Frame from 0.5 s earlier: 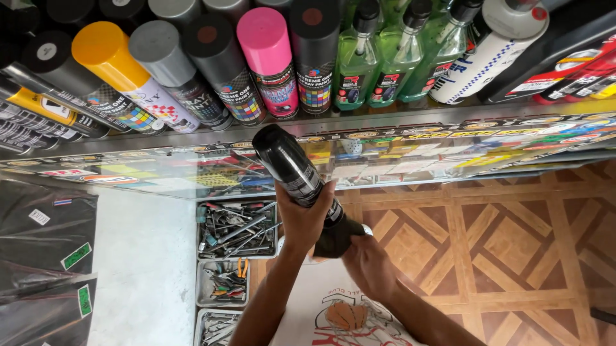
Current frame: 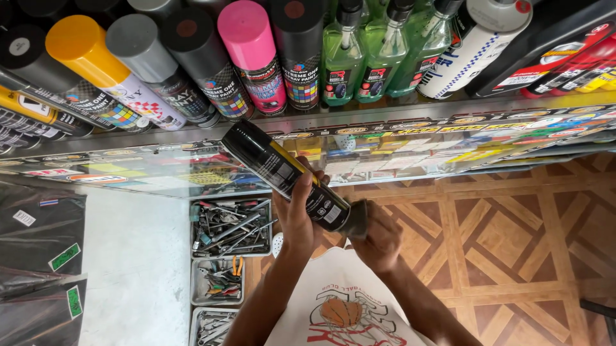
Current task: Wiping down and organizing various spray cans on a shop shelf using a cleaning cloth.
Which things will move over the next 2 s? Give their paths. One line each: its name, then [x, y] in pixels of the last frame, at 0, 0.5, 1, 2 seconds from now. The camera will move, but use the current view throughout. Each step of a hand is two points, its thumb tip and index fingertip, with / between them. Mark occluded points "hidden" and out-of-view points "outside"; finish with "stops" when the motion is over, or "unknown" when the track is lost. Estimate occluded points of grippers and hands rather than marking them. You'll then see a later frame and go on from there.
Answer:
black spray can with yellow stripe: [287, 177] [291, 177] [273, 185] [347, 221]
dark olive cleaning cloth: [357, 220] [353, 221] [350, 199] [338, 174]
left hand: [311, 177]/[293, 158] [310, 176]/[295, 158] [300, 181]/[280, 165] [356, 249]/[362, 228]
right hand: [339, 223]/[345, 229] [338, 220]/[346, 228] [343, 229]/[334, 202] [386, 191]/[348, 157]

